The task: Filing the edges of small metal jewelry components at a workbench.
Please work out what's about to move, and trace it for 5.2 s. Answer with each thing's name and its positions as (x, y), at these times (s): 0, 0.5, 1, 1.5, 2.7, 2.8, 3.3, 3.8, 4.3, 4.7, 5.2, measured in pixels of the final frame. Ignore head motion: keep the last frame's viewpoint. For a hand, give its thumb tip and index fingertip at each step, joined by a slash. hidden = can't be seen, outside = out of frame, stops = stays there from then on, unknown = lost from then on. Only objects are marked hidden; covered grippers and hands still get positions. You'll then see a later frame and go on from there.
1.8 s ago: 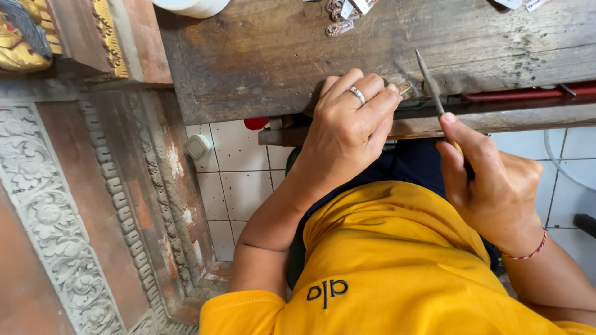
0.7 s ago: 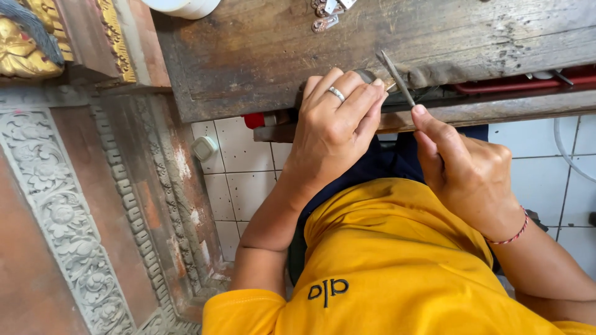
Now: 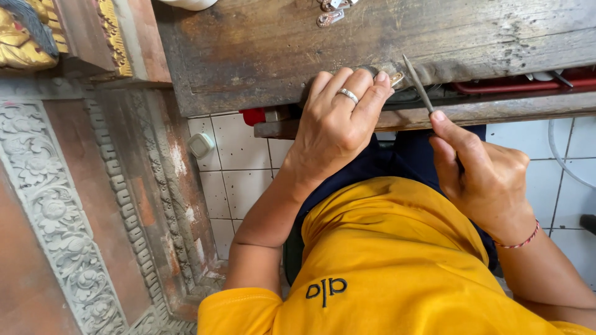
metal hand file with wooden handle: (425, 98) (400, 82) (397, 84) (409, 66) (411, 112) (407, 108) (419, 85) (399, 105) (409, 116) (406, 71) (411, 119)
right hand: (442, 139)/(437, 120) (422, 122)/(414, 103) (421, 123)/(412, 103) (426, 113)/(421, 87) (437, 148)/(426, 130) (433, 143)/(421, 124) (435, 132)/(431, 107) (422, 141)/(411, 121) (429, 156)/(424, 133) (423, 118)/(419, 93) (429, 160)/(426, 137)

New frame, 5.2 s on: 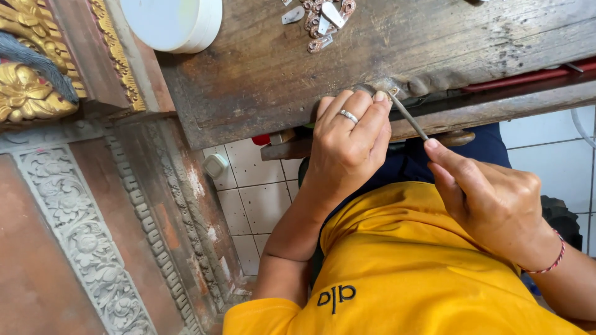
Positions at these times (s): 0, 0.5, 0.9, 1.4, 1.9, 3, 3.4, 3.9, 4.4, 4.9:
metal hand file with wooden handle: (415, 127) (415, 93) (417, 123) (417, 121) (416, 124) (411, 119) stops
right hand: (439, 165)/(433, 143) (434, 136)/(428, 112) (441, 160)/(434, 140) (442, 149)/(430, 135) (442, 156)/(432, 138) (437, 159)/(430, 134) (434, 148)/(424, 131) stops

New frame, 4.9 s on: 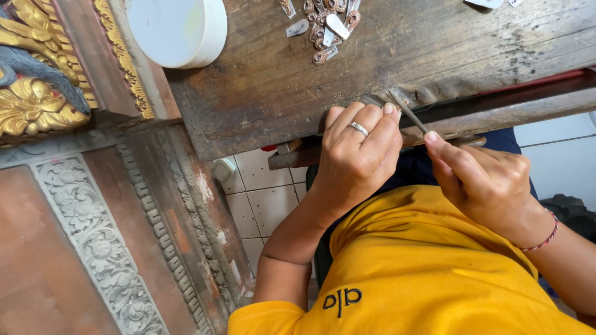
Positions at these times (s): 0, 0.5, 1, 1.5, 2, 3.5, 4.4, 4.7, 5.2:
metal hand file with wooden handle: (417, 122) (416, 126) (423, 120) (402, 102) (418, 131) (416, 121) (426, 113) (432, 127) (426, 106)
left hand: (394, 110)/(389, 122) (394, 108)/(388, 127) (393, 111)/(388, 130) (392, 107)/(390, 124) (391, 107)/(386, 134) (392, 107)/(385, 140) (393, 110)/(390, 132) (391, 111)/(391, 123) (391, 108)/(388, 131)
right hand: (441, 151)/(430, 136) (442, 161)/(431, 141) (449, 157)/(440, 134) (427, 142)/(421, 122) (440, 172)/(434, 148) (439, 151)/(431, 133) (457, 148)/(449, 125) (458, 161)/(451, 142) (448, 148)/(442, 124)

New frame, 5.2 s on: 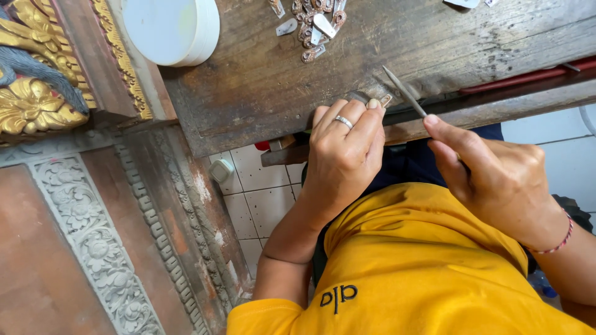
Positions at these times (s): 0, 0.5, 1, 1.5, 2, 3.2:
metal hand file with wooden handle: (414, 103) (396, 101) (394, 97) (398, 95) (392, 100) outside
small metal jewelry piece: (386, 100) (385, 101) (385, 100) (385, 99) (384, 99) outside
left hand: (377, 104)/(375, 126) (377, 104)/(378, 122) (378, 104)/(375, 124) (377, 103)/(378, 121) (378, 102)/(377, 123) outside
right hand: (437, 144)/(430, 120) (422, 143)/(414, 121) (416, 142)/(410, 120) (419, 141)/(412, 118) (418, 143)/(409, 123) outside

